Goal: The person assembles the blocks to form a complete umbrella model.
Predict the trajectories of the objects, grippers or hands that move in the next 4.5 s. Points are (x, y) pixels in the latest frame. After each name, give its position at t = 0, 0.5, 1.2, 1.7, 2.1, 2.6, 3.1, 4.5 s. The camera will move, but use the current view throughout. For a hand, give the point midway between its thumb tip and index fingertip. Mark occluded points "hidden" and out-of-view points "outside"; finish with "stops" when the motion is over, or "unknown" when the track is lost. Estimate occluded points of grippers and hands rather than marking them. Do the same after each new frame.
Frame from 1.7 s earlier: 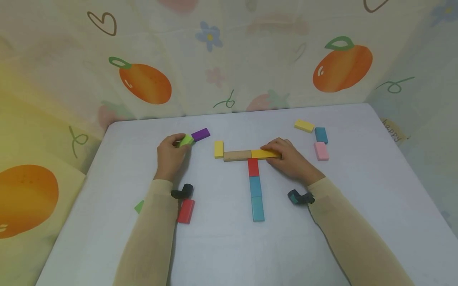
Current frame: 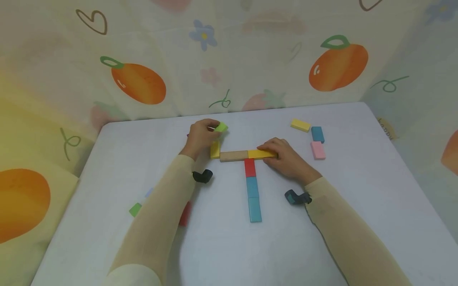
left hand: (216, 129) (224, 131) (223, 131) (222, 132) (222, 132) (221, 132) (222, 132) (210, 107)

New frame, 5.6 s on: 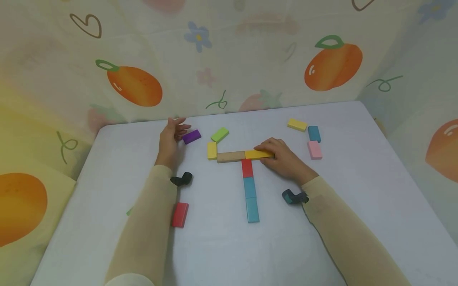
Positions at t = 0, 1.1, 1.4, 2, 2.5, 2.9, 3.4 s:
purple block: (191, 137) (192, 136) (192, 135) (192, 132) (201, 124) (209, 118) (224, 115)
left hand: (175, 118) (191, 134) (191, 134) (190, 131) (196, 123) (205, 117) (221, 114)

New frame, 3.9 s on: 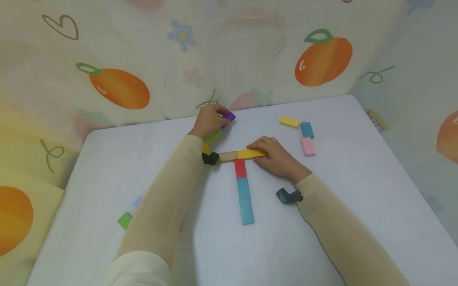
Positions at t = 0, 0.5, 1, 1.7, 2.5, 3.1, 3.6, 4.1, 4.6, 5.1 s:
left hand: (225, 118) (227, 121) (226, 122) (211, 130) (210, 131) (210, 128) (225, 123) (222, 122) (222, 122) (218, 119)

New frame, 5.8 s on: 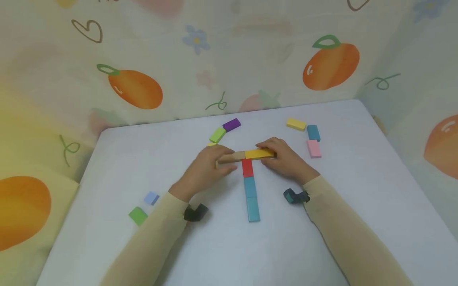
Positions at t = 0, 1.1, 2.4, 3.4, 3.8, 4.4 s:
pink block: (314, 149) (313, 147) (281, 145) (276, 145) stops
left hand: (232, 160) (251, 177) (249, 176) unknown
right hand: (254, 153) (305, 143) (274, 142) (270, 146) (270, 146) (297, 126)

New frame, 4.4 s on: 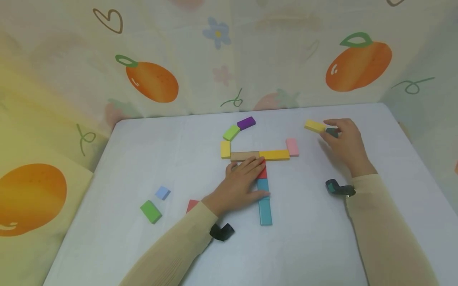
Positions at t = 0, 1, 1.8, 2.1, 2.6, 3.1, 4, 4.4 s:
short yellow block: (315, 126) (308, 124) (284, 126) (279, 128) (280, 129) stops
right hand: (317, 128) (304, 126) (279, 126) (274, 128) (273, 130) (273, 130) (312, 115) (339, 111)

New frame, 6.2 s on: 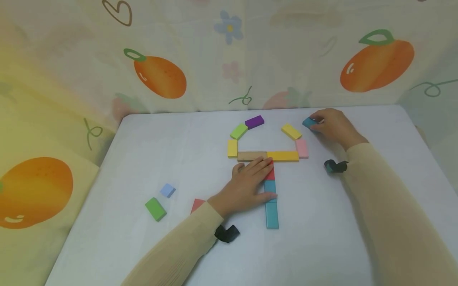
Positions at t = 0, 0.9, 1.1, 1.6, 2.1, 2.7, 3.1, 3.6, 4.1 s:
teal blue block: (310, 123) (286, 116) (280, 117) (272, 118) (272, 120) stops
right hand: (306, 124) (281, 116) (277, 117) (268, 118) (267, 120) (283, 130) (283, 131) (281, 129) (270, 123)

